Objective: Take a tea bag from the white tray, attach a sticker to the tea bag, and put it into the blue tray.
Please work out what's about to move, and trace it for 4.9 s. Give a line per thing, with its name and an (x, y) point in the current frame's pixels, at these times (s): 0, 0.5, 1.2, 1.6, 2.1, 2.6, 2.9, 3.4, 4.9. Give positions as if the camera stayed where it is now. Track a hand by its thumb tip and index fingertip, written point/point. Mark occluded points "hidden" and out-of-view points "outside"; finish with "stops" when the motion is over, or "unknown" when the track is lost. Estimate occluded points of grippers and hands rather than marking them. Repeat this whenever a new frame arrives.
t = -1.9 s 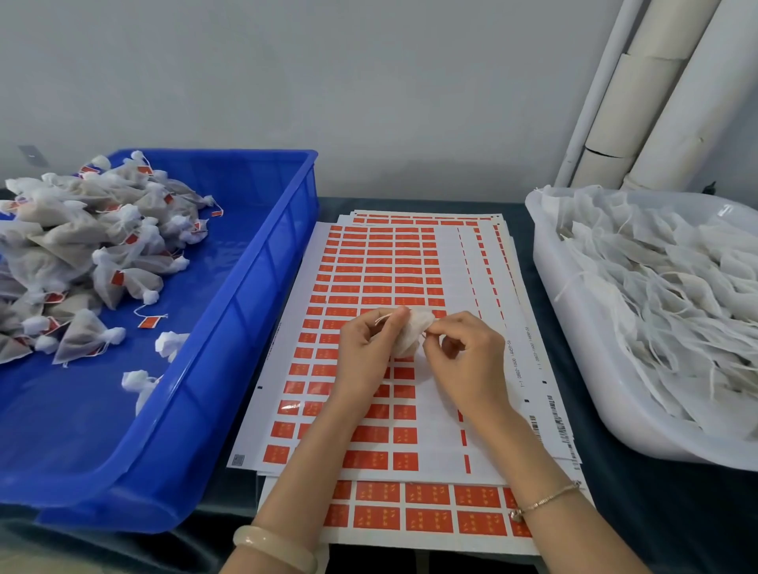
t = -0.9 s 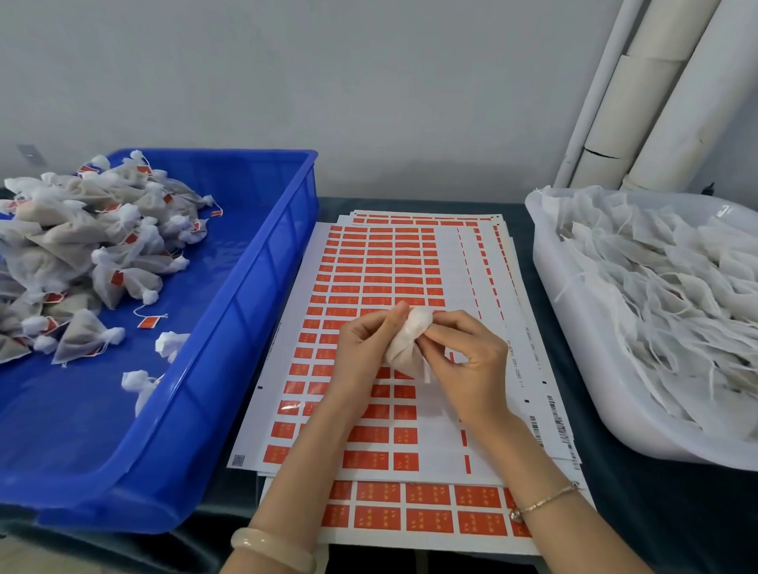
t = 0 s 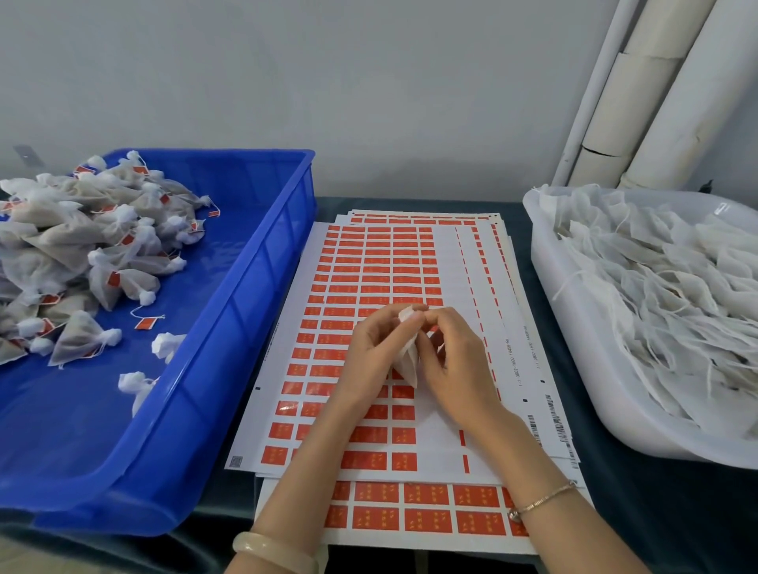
white drawstring tea bag: (407, 352) (400, 336) (412, 345) (393, 334) (389, 333) (385, 331) hidden hidden (378, 319)
small red sticker: hidden hidden (438, 324) (438, 324) (438, 324) (438, 324) (438, 324) (436, 319) (414, 308)
left hand: (421, 313)/(429, 305) (433, 324)/(427, 312) (452, 342)/(445, 322) (419, 319)/(421, 321) (414, 318)/(415, 320) (404, 313)/(408, 317) (399, 300)/(415, 293) (455, 328)/(441, 302) (407, 293)/(406, 296)
right hand: (406, 331)/(410, 316) (421, 326)/(427, 320) (458, 312)/(461, 317) (450, 314)/(453, 315) (462, 323)/(483, 303) (453, 307)/(479, 295) (456, 321)/(463, 306) (462, 317)/(464, 309) (462, 315)/(466, 302)

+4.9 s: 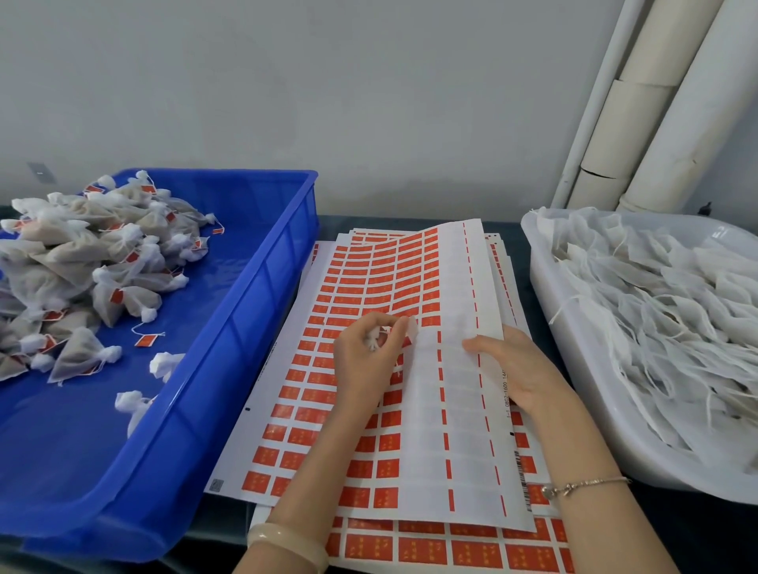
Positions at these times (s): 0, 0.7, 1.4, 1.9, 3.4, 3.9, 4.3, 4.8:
white drawstring tea bag: (375, 340) (374, 339) (390, 368) (392, 366) (400, 347) (402, 356) (396, 351) (393, 348)
small red sticker: (411, 330) (411, 325) (436, 341) (427, 345) (461, 316) (448, 341) (434, 339) (439, 341)
left hand: (405, 315)/(404, 317) (406, 312)/(406, 314) (399, 312)/(423, 321) (393, 310)/(415, 309) (428, 340)/(431, 340) (444, 354)/(446, 349) (439, 342)/(440, 337) (430, 335)/(433, 332)
right hand: (460, 337)/(464, 324) (487, 314)/(513, 293) (429, 329)/(435, 319) (420, 332)/(405, 346) (465, 303)/(435, 335) (448, 325)/(452, 324) (432, 334)/(435, 336) (438, 330)/(442, 333)

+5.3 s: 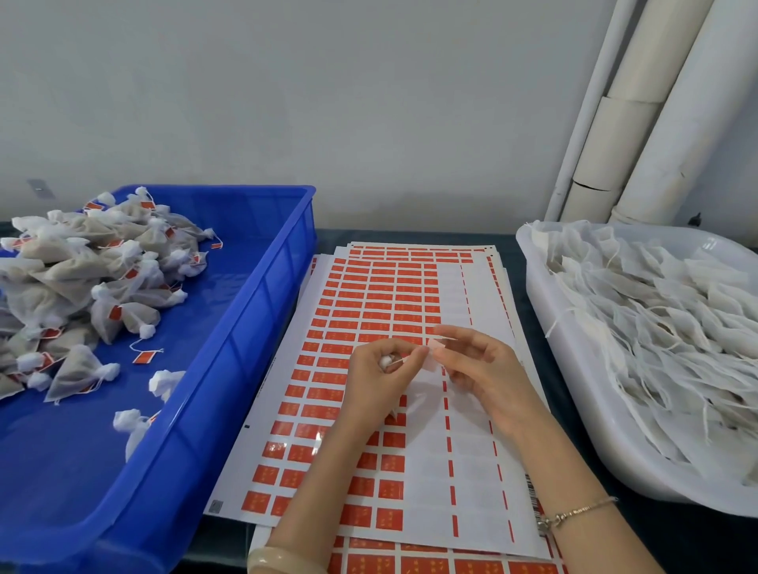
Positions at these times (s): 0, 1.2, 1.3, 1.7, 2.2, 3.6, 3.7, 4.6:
right hand: (429, 342)/(434, 325) (444, 335)/(444, 327) (448, 326)/(445, 316) (434, 344)/(433, 334) (431, 348)/(433, 338) (423, 349)/(426, 330) (425, 352)/(426, 336) (435, 347)/(434, 343)

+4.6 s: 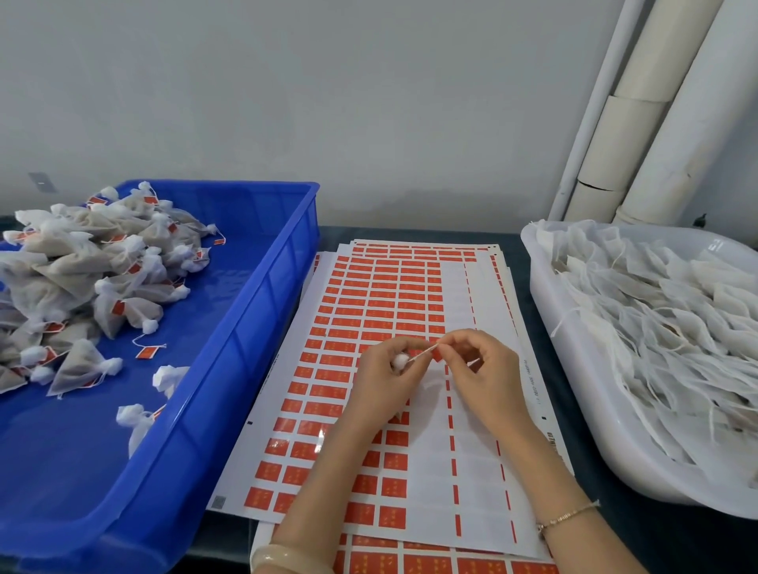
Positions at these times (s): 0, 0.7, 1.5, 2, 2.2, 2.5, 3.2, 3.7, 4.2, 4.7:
white drawstring tea bag: (400, 362) (421, 363) (239, 303) (193, 367) (197, 366) hidden hidden hidden hidden hidden
white drawstring tea bag: hidden hidden hidden hidden hidden hidden hidden (699, 390) (727, 374) (663, 286)
left hand: (432, 350)/(436, 335) (424, 355)/(423, 333) (215, 283)/(231, 281) (175, 360)/(175, 371) (167, 353)/(180, 343) (296, 311)/(302, 282) (675, 381)/(700, 336) (685, 366)/(672, 357) (737, 317)/(717, 313) (694, 222)/(672, 234)
right hand: (439, 346)/(438, 341) (422, 352)/(425, 342) (221, 290)/(237, 278) (169, 335)/(199, 338) (175, 337)/(191, 352) (300, 326)/(294, 306) (688, 406)/(681, 393) (696, 381)/(681, 374) (749, 335)/(739, 324) (724, 226)/(708, 218)

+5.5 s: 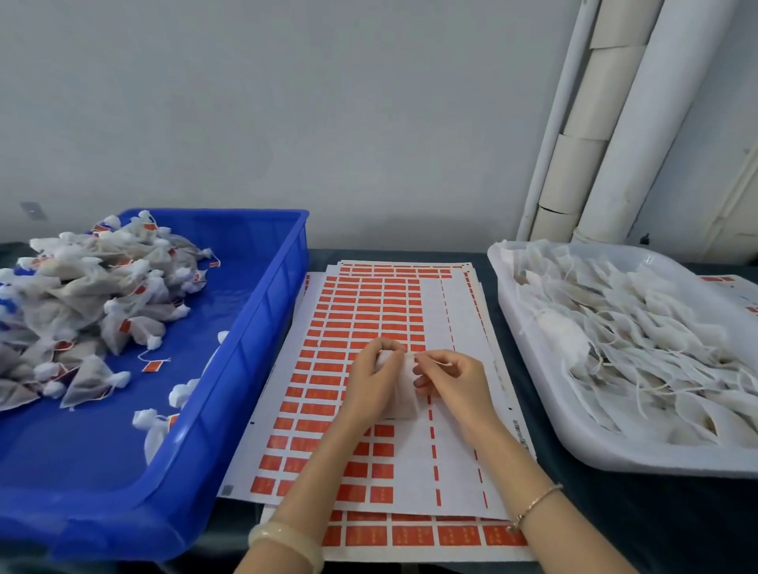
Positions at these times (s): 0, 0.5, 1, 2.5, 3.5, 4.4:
white drawstring tea bag: (400, 386) (398, 387) (400, 388) (399, 389) (375, 342) (397, 349)
left hand: (400, 349)/(409, 351) (405, 348)/(413, 344) (410, 354)/(413, 353) (397, 339)/(411, 343) (365, 329)/(375, 317) (396, 350)/(408, 339)
right hand: (418, 355)/(415, 354) (416, 357)/(413, 354) (416, 355)/(417, 350) (447, 335)/(436, 333) (434, 349)/(434, 349) (403, 358)/(397, 356)

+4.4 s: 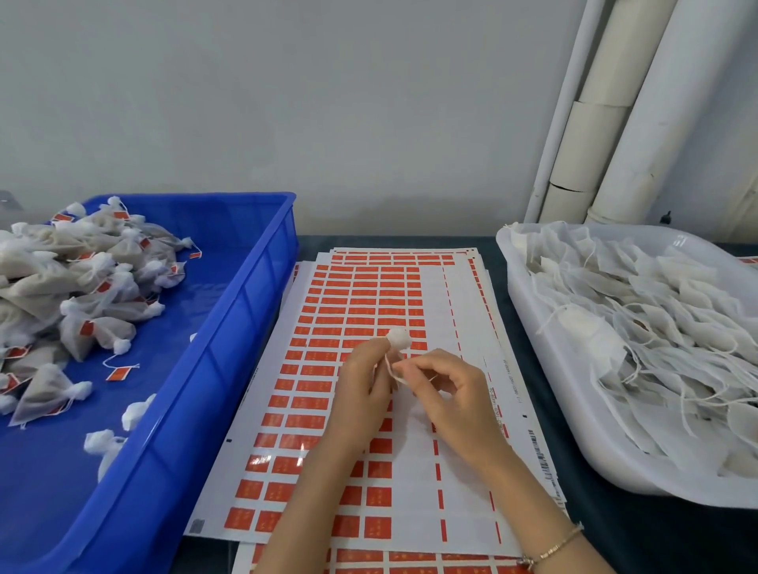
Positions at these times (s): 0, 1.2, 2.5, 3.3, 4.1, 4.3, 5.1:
white drawstring tea bag: (394, 353) (394, 372) (405, 370) (402, 381) (400, 385) (407, 374) (401, 378)
left hand: (393, 353)/(407, 341) (391, 343)/(406, 351) (401, 344)/(409, 352) (403, 346)/(408, 341) (404, 349)/(415, 353) (405, 342)/(417, 351) (408, 351)/(417, 361)
right hand: (401, 365)/(394, 362) (412, 365)/(409, 368) (416, 364)/(415, 364) (412, 372)/(413, 356) (401, 378)/(401, 357) (407, 372)/(410, 352) (401, 375)/(400, 382)

